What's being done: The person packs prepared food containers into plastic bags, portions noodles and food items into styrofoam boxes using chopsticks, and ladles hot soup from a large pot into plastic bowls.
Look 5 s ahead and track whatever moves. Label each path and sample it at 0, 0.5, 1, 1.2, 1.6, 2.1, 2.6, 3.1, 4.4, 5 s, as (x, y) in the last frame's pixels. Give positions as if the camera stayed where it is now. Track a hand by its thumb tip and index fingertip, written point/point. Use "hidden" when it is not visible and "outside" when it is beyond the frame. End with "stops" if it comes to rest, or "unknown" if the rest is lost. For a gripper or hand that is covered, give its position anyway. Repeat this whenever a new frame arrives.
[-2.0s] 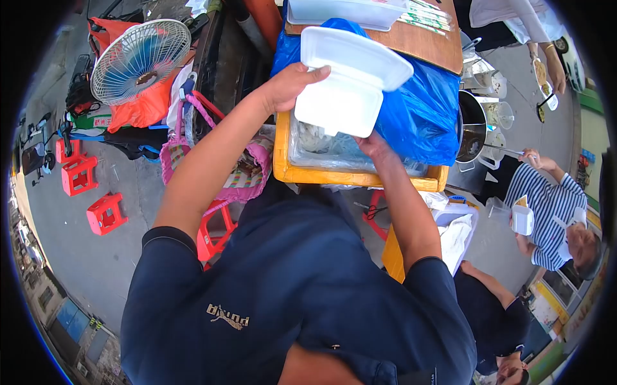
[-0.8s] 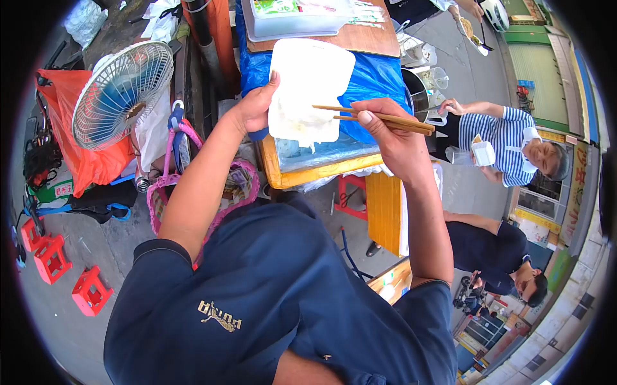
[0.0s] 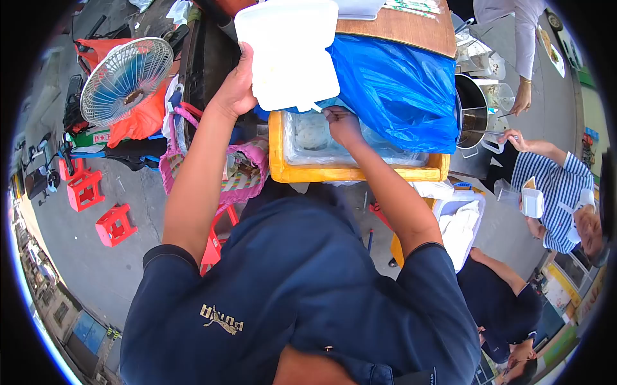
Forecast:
white styrofoam clamshell box: (289, 55) (265, 76) (266, 76) (267, 75) (279, 79) (277, 100) (262, 103) hidden (393, 225) (437, 266)
pair of wooden chopsticks: (330, 114) (334, 110) (344, 127) (356, 143) (395, 170) (366, 145) (310, 169) (362, 164) (442, 254) (425, 282)
clump of white noodles: hidden hidden hidden hidden hidden (242, 139) (227, 143) hidden hidden hidden
clump of white noodles: (310, 131) (310, 131) (311, 127) (316, 134) (337, 151) (286, 122) (269, 125) hidden hidden hidden
left hand: (248, 41)/(284, 44) (220, 68)/(258, 66) (217, 68)/(261, 64) (217, 64)/(264, 62) (240, 61)/(287, 64) (231, 80)/(288, 81) (208, 87)/(283, 81) unknown
right hand: (331, 109)/(332, 109) (341, 97)/(338, 98) (361, 122)/(357, 123) (378, 140)/(374, 139) (415, 165)/(406, 162) (372, 134)/(361, 126) (292, 160)/(298, 148) (366, 149)/(359, 151) (467, 234)/(456, 239) (437, 273)/(430, 259)

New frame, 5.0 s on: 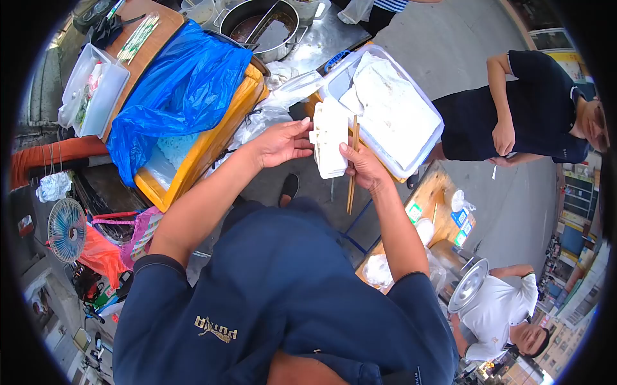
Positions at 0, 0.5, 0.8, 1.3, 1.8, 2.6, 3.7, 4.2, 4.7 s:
white styrofoam clamshell box: (331, 138) (376, 135) (393, 120) (475, 39) stops
pair of wooden chopsticks: (353, 166) (383, 163) (400, 148) (230, 139) (153, 185) hidden hidden hidden hidden
large blue plastic cover sheet: (178, 94) (178, 94) (178, 94) (163, 106) (141, 126) (180, 133) (195, 105) stops
clear plastic bowl: hidden hidden hidden hidden hidden hidden (139, 305) (113, 296) (241, 277)
left hand: (308, 115)/(320, 125) (356, 125)/(359, 125) (243, 114)/(240, 100) (136, 133)/(124, 108) (116, 176)/(111, 163) (128, 297)/(124, 294) (142, 307)/(140, 309) (118, 313)/(111, 302) (220, 255)/(243, 243)
right hand: (342, 143)/(335, 141) (380, 134)/(378, 135) (411, 131)/(415, 140) (223, 117)/(220, 130) (161, 183)/(155, 173) (178, 182)/(186, 185) (132, 302)/(131, 291) (114, 294)/(108, 276) (265, 297)/(280, 274)

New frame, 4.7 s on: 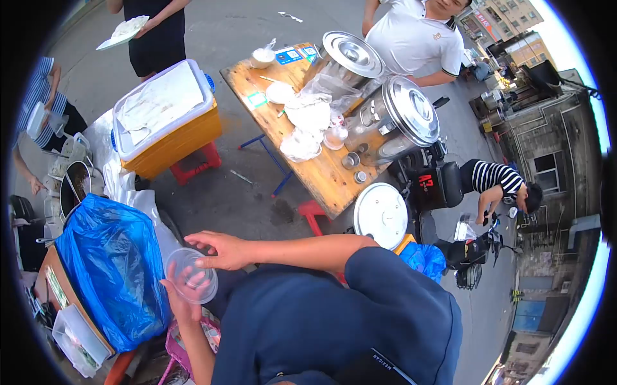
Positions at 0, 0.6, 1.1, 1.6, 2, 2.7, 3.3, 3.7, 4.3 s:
clear plastic bowl: (190, 275) (230, 209) (276, 164) (287, 119) (288, 106) (312, 113) (350, 153) (369, 164) (342, 136)
round steel pot lid: (412, 111) (413, 99) (415, 100) (362, 48) (348, 56) (362, 50) (353, 53) stops
left hand: (162, 281)/(175, 261) (210, 179)/(230, 188) (259, 133)/(276, 148) (284, 93)/(294, 111) (289, 82)/(297, 103) (321, 91)/(323, 112) (360, 128)/(356, 148) (380, 141)/(375, 159) (349, 114)/(351, 133)
right hand: (203, 260)/(192, 236) (421, 113)/(426, 110) (423, 99)/(425, 100) (370, 42)/(370, 44) (360, 50)/(360, 50) (396, 63)/(400, 61) (435, 229)/(439, 233) (401, 218)/(402, 219) (452, 236)/(460, 243)

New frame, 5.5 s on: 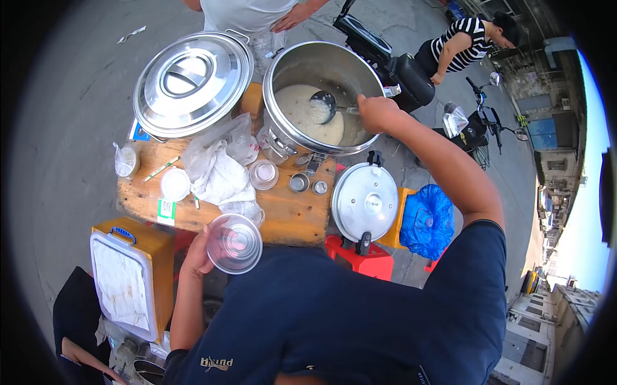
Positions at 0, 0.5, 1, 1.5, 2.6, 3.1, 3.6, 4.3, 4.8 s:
clear plastic bowl: (233, 244) (216, 213) (238, 126) (274, 77) (301, 75) (274, 83) (252, 87) (297, 87) (309, 91)
long metal ladle: (339, 109) (316, 117) (335, 116) (385, 95) (392, 93) (326, 107) (337, 114) (398, 88) (394, 94)
left hand: (206, 222)/(231, 218) (192, 196)/(212, 187) (203, 110)/(219, 105) (259, 52)/(253, 59) (275, 52)/(290, 59) (238, 62)/(260, 66) (215, 73)/(238, 73) (266, 64)/(285, 70) (280, 65)/(298, 72)
right hand: (373, 118)/(369, 105) (349, 129)/(344, 120) (378, 136)/(379, 126) (444, 130)/(444, 123) (431, 128)/(435, 118) (349, 115)/(348, 107) (376, 130)/(378, 127) (468, 138)/(465, 130) (456, 151)/(459, 136)

